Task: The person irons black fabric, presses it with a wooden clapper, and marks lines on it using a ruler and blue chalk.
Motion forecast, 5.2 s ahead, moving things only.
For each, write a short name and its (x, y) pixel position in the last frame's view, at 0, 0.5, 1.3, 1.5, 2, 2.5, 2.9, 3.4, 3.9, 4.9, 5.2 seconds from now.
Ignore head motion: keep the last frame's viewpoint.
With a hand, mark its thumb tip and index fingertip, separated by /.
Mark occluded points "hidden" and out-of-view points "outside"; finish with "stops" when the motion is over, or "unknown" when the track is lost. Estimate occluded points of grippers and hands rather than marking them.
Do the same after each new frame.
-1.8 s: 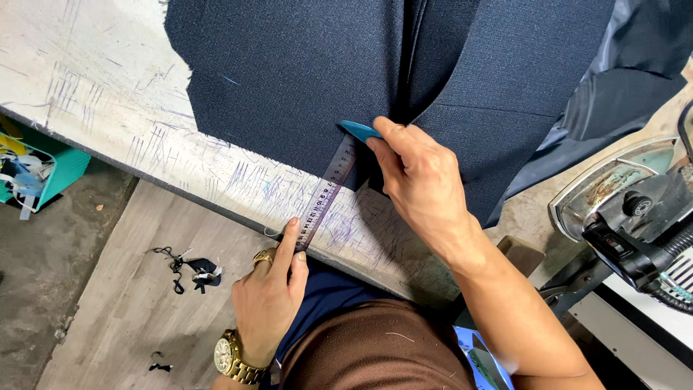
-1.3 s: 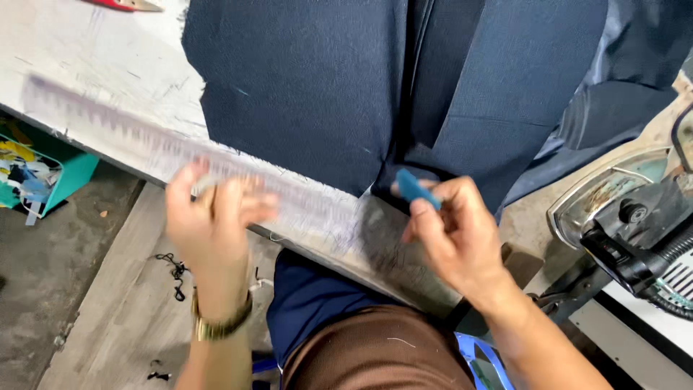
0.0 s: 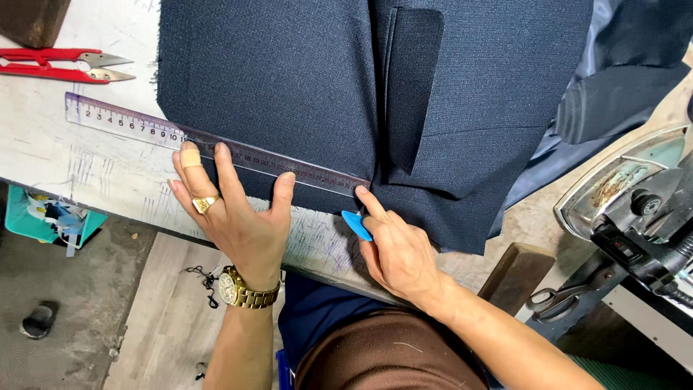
clear plastic ruler: (217, 147) (213, 153) (225, 150) (226, 151) (226, 154) (244, 147) (246, 145) (225, 154) (70, 207) (80, 224) (104, 244)
blue tailor's chalk: (356, 225) (357, 222) (358, 223) (358, 222) (359, 222) (357, 222) (357, 221) (358, 221) (230, 157) (312, 162) (352, 178)
left hand: (288, 168)/(221, 148) (286, 171)/(216, 154) (286, 172)/(217, 153) (242, 184)/(214, 158) (222, 208)/(203, 163) (251, 178)/(206, 160) (260, 173)/(217, 156) (276, 172)/(222, 157) (268, 181)/(214, 159) (286, 175)/(210, 158) (288, 176)/(212, 159)
right hand: (370, 234)/(369, 227) (368, 231)/(368, 224) (369, 230)/(368, 225) (369, 231)/(368, 224) (369, 230)/(368, 224) (370, 230)/(368, 226) (372, 232)/(369, 224) (368, 229)/(368, 223) (242, 171)/(242, 157) (331, 171)/(350, 178) (380, 184)/(383, 187)

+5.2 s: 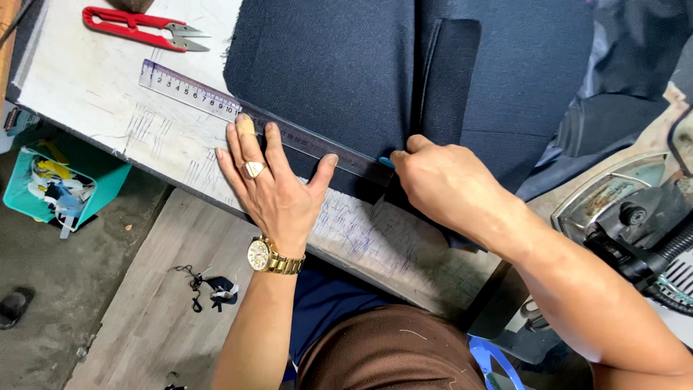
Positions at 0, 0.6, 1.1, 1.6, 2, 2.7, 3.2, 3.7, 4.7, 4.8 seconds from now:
clear plastic ruler: (269, 126) (208, 267) outside hidden hidden hidden hidden hidden hidden hidden
blue tailor's chalk: (387, 163) (402, 268) (271, 225) (163, 115) (153, 115) stops
dark navy lined jacket: (444, 92) (444, 92) (444, 92) (444, 92) (444, 92) (565, 163) outside (657, 236) (434, 65) (462, 58)
left hand: (335, 151)/(272, 127) (212, 201)/(176, 193) outside (155, 110)/(174, 104) outside (349, 13)/(376, 26) unknown
right hand: (410, 170)/(411, 174) (415, 281)/(405, 264) (275, 243)/(268, 231) (230, 176)/(235, 164) (373, 237)/(385, 228) (284, 190)/(380, 187) (351, 82)/(556, 76) outside/(691, 186) (547, 185)/(572, 182) (548, 175)/(584, 175)

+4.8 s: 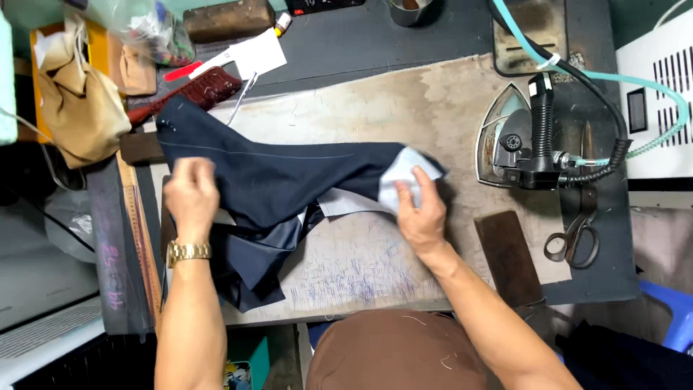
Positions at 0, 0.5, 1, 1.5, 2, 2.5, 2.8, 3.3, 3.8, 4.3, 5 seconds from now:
dark navy lined jacket: (276, 195) (186, 206) (284, 187) (298, 196) (298, 182) (293, 187) (303, 192) (307, 200) (307, 208) (283, 183) (283, 179)
left hand: (210, 162)/(204, 154) (51, 218)/(68, 229) (294, 125)/(277, 89) (316, 158)/(319, 145) (288, 161)/(289, 146) (239, 216)/(228, 214) (220, 193)/(217, 203) (237, 244)/(248, 235) (249, 259)/(267, 249) (151, 217)/(137, 210) (303, 303)/(302, 294)
right hand: (397, 182)/(414, 167) (359, 234)/(368, 218) (439, 195)/(465, 186) (443, 227)/(471, 212) (344, 162)/(355, 144) (332, 230)/(350, 215) (332, 265)/(335, 268) (368, 206)/(371, 203) (297, 169)/(295, 154) (346, 153)/(351, 137) (394, 195)/(395, 189)

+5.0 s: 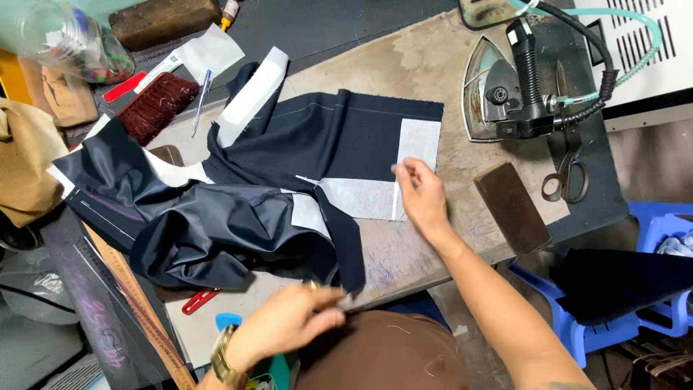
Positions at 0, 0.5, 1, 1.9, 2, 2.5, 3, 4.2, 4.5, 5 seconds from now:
dark navy lined jacket: (271, 184) (283, 187) (276, 182) (267, 187) (267, 182) (283, 182) (278, 178) (289, 168) (278, 172) (283, 174)
left hand: (337, 306)/(331, 297) (293, 131)/(277, 109) (245, 96)/(238, 93) (355, 241)/(343, 231) (345, 239)/(340, 236) (365, 278)/(367, 277) (327, 167)/(321, 151) (347, 183)/(353, 172) (378, 211)/(377, 192) (353, 200)/(342, 190)
right hand: (395, 174)/(394, 167) (378, 174)/(394, 149) (434, 129)/(449, 108) (409, 95)/(406, 66) (380, 161)/(381, 131) (345, 181)/(343, 168) (350, 187)/(350, 165) (410, 192)/(404, 187) (405, 166)/(406, 160) (357, 179)/(345, 175)

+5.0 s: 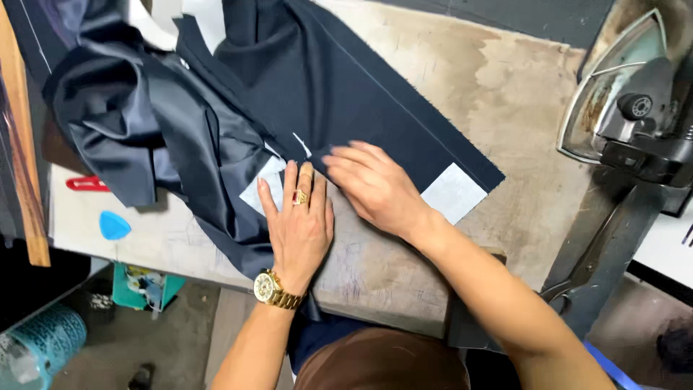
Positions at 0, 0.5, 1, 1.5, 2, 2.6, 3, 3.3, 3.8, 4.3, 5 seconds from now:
dark navy lined jacket: (260, 119) (271, 140) (269, 140) (266, 150) (266, 158) (270, 146) (269, 142) (265, 138) (268, 145) (268, 143) (272, 150)
left hand: (325, 198)/(320, 179) (297, 179)/(299, 164) (299, 185)/(298, 176) (301, 185)/(301, 179) (297, 190)/(304, 173) (301, 178)/(301, 154) (305, 179)/(298, 155) (304, 174)/(293, 145) (307, 178)/(303, 166) (300, 174)/(299, 162) (295, 185)/(295, 179)
right hand: (340, 181)/(331, 168) (321, 185)/(313, 178) (327, 190)/(320, 186) (318, 181)/(315, 176) (327, 187)/(319, 187) (339, 189)/(329, 178) (357, 164)/(359, 139) (352, 149)/(357, 133) (347, 177)/(358, 154) (347, 183)/(355, 161) (325, 193)/(316, 191)

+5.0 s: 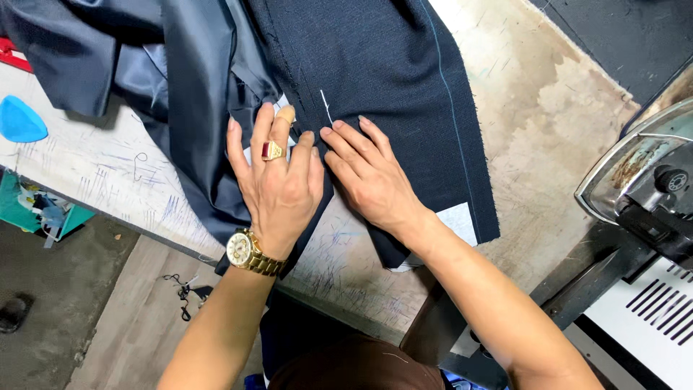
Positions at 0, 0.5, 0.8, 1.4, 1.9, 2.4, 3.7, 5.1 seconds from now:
dark navy lined jacket: (292, 87) (292, 90) (287, 94) (297, 124) (328, 156) (319, 166) (319, 183) (338, 176)
left hand: (310, 142)/(311, 134) (312, 138)/(322, 126) (324, 135)/(323, 127) (356, 183)/(340, 148) (361, 241)/(373, 220) (381, 262)/(392, 237) (375, 269)/(389, 250) (377, 274)/(392, 259)
right hand: (338, 162)/(328, 156) (348, 168)/(341, 161) (352, 175)/(342, 170) (388, 236)/(398, 224) (400, 242)/(417, 229) (403, 239)/(419, 228) (401, 242)/(419, 229) (417, 251)/(436, 238)

